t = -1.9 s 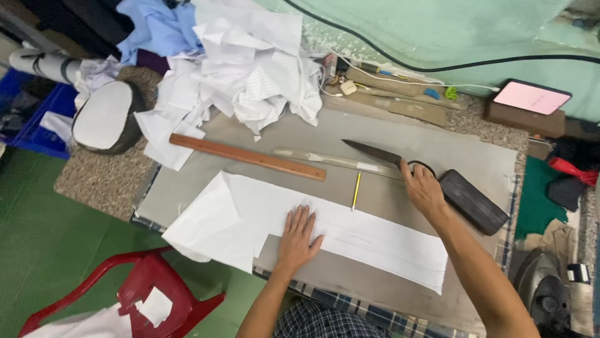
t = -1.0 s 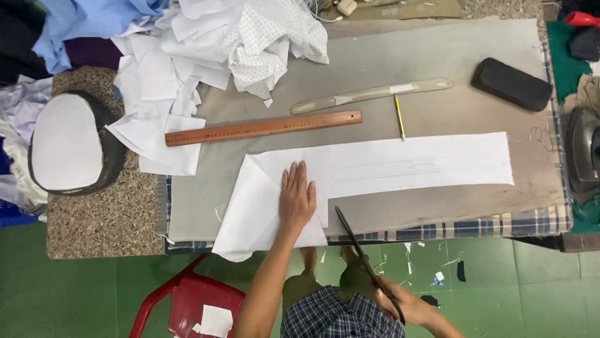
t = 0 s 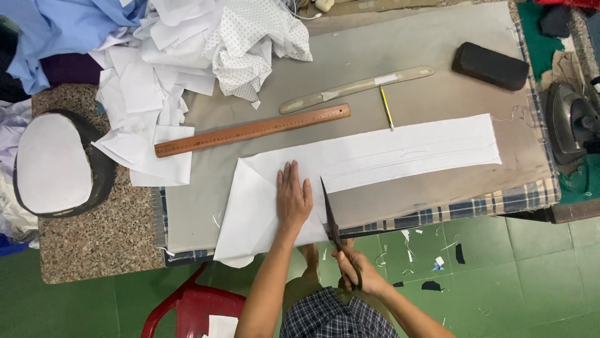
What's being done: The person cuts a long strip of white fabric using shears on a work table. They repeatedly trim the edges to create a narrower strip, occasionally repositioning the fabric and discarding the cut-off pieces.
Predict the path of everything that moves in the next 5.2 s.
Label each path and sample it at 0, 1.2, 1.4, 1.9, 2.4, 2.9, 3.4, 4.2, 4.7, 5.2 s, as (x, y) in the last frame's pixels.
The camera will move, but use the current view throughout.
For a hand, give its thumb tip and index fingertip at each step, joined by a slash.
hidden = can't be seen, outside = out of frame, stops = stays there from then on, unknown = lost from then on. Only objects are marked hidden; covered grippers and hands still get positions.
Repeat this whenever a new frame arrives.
large dark tailor's shears: (334, 231) (425, 152) (414, 167) (438, 163) (511, 147) (456, 164) (326, 136) (378, 143) (431, 165) (466, 171)
long white fabric strip: (408, 153) (417, 148) (405, 152) (389, 159) (417, 155) (423, 163) (387, 160) (393, 165) (399, 162) (409, 173)
large white fabric sheet: (258, 207) (260, 211) (246, 200) (244, 195) (255, 209) (255, 209) (256, 216) (90, 147) (250, 119) (250, 119)
left hand: (307, 181)/(295, 163) (306, 168)/(281, 161) (296, 150)/(275, 134) (288, 137)/(276, 117) (415, 163)/(388, 150) (421, 172)/(399, 160) (291, 266)/(302, 246) (244, 176)/(246, 143) (362, 166)/(336, 152) (355, 152)/(334, 140)
right hand: (337, 255)/(330, 258) (438, 170)/(437, 142) (442, 185)/(429, 157) (448, 189)/(453, 160) (532, 174)/(516, 164) (485, 190)/(471, 171) (340, 166)/(350, 145) (387, 171)/(394, 155) (453, 190)/(451, 177) (491, 196)/(485, 177)

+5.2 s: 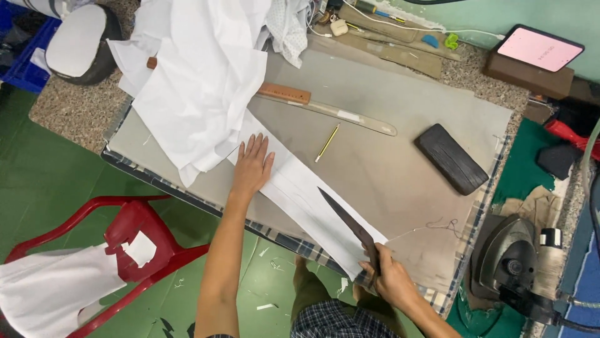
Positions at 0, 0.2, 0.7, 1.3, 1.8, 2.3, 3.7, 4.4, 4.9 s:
large dark tailor's shears: (359, 232) (334, 223) (368, 229) (413, 252) (460, 243) (440, 248) (406, 282) (390, 261) (384, 256)
long white fabric strip: (305, 200) (306, 184) (300, 178) (304, 174) (308, 186) (308, 186) (297, 180) stops
left hand: (272, 155)/(266, 138) (265, 136)/(261, 120) (272, 138)/(264, 116) (358, 220)/(334, 197) (596, 306)/(589, 279) outside (342, 232)/(324, 214) (339, 226)/(320, 209) (338, 226)/(320, 208)
right hand: (362, 266)/(372, 248) (339, 253)/(351, 222) (360, 261)/(375, 251) (429, 275)/(416, 280) (459, 277)/(447, 273) (455, 282)/(443, 276) (418, 309)/(413, 310) (405, 288)/(399, 285) (398, 284)/(396, 284)

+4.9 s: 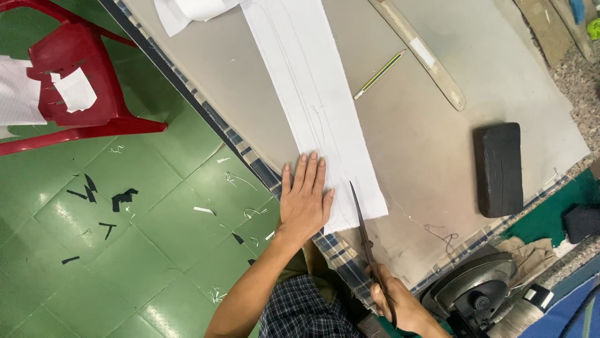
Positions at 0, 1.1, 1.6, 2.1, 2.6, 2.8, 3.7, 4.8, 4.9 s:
large dark tailor's shears: (366, 244) (370, 245) (364, 226) (363, 221) (365, 222) (365, 223) (364, 223) (356, 197) (356, 196)
long white fabric strip: (317, 108) (314, 109) (311, 106) (310, 102) (312, 102) (312, 100) (315, 101) (311, 92) (310, 92)
left hand: (334, 190)/(323, 159) (334, 190)/(322, 159) (327, 178)/(315, 147) (327, 178)/(315, 147) (327, 178)/(315, 147) (326, 178)/(315, 147) (328, 178)/(315, 147) (323, 166)/(305, 131) (322, 166)/(305, 131)
right hand: (371, 285)/(360, 274) (374, 283)/(364, 265) (372, 261)/(366, 244) (368, 257)/(364, 240) (373, 259)/(365, 242) (375, 257)/(370, 245) (372, 256)/(374, 243) (363, 233)/(354, 230) (361, 231)/(351, 228)

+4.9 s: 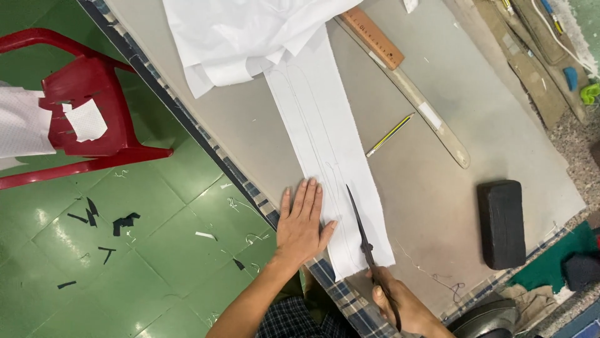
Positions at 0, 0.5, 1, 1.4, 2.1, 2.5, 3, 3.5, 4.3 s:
large dark tailor's shears: (367, 248) (366, 248) (370, 250) (360, 227) (357, 219) (360, 218) (352, 199) (349, 193) (349, 184)
left hand: (336, 221)/(319, 186) (337, 222)/(320, 185) (336, 222)/(319, 186) (329, 201)/(309, 164) (328, 201)/(309, 165) (321, 183)/(298, 144) (319, 176)/(299, 138) (319, 175)/(299, 138) (308, 157)/(287, 119)
right hand: (374, 288)/(362, 278) (375, 286)/(363, 277) (378, 286)/(372, 269) (370, 266)/(359, 264) (363, 253)/(356, 256) (366, 254)/(360, 260) (359, 233)/(352, 234) (355, 226)/(351, 232) (359, 215)/(351, 224)

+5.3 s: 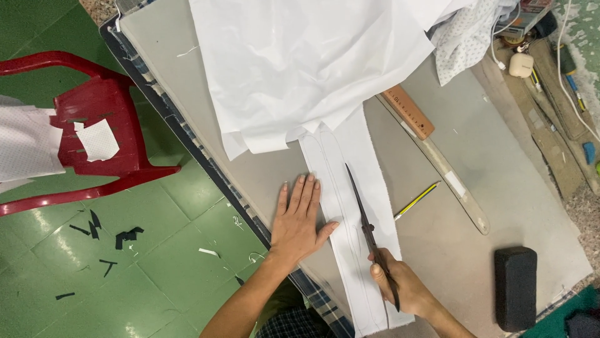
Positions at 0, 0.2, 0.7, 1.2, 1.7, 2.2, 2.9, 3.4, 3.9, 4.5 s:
large dark tailor's shears: (367, 229) (367, 229) (365, 219) (359, 204) (360, 204) (361, 204) (372, 194) (394, 192) (384, 174) (385, 178)
long white fabric strip: (354, 230) (354, 230) (353, 230) (349, 231) (349, 230) (348, 230) (347, 230) (346, 234) (345, 235) (351, 242)
right hand: (374, 267)/(367, 264) (374, 265)/(369, 266) (374, 257)/(364, 255) (367, 241)/(359, 239) (365, 240)/(360, 240) (367, 238)/(363, 245) (387, 225)/(379, 230) (416, 230)/(405, 219) (403, 205)/(400, 207) (386, 223)/(405, 202)

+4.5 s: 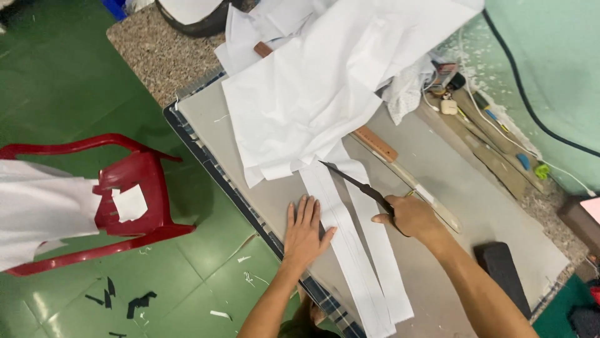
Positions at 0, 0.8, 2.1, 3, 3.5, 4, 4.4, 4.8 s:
large dark tailor's shears: (367, 190) (455, 328) outside outside outside (428, 309) (431, 301) (417, 296)
long white fabric strip: (351, 249) (346, 249) (358, 249) (374, 255) (359, 253) (392, 256) (358, 238) (358, 238)
large white fabric sheet: (323, 84) (343, 72) (346, 68) (346, 68) (346, 68) (346, 68) (346, 68) (330, 48)
yellow pencil: (399, 207) (399, 207) (399, 207) (413, 213) (431, 181) stops
left hand: (337, 228)/(319, 202) (387, 260)/(380, 257) (388, 326)/(416, 307) (399, 209)/(395, 205) (399, 306)/(393, 288) (408, 205)/(408, 205) (348, 189)/(353, 168) (310, 125)/(301, 100)
right hand: (373, 222)/(387, 208) outside outside outside outside outside/(414, 333) (407, 320)/(425, 325) (386, 307)/(406, 320)

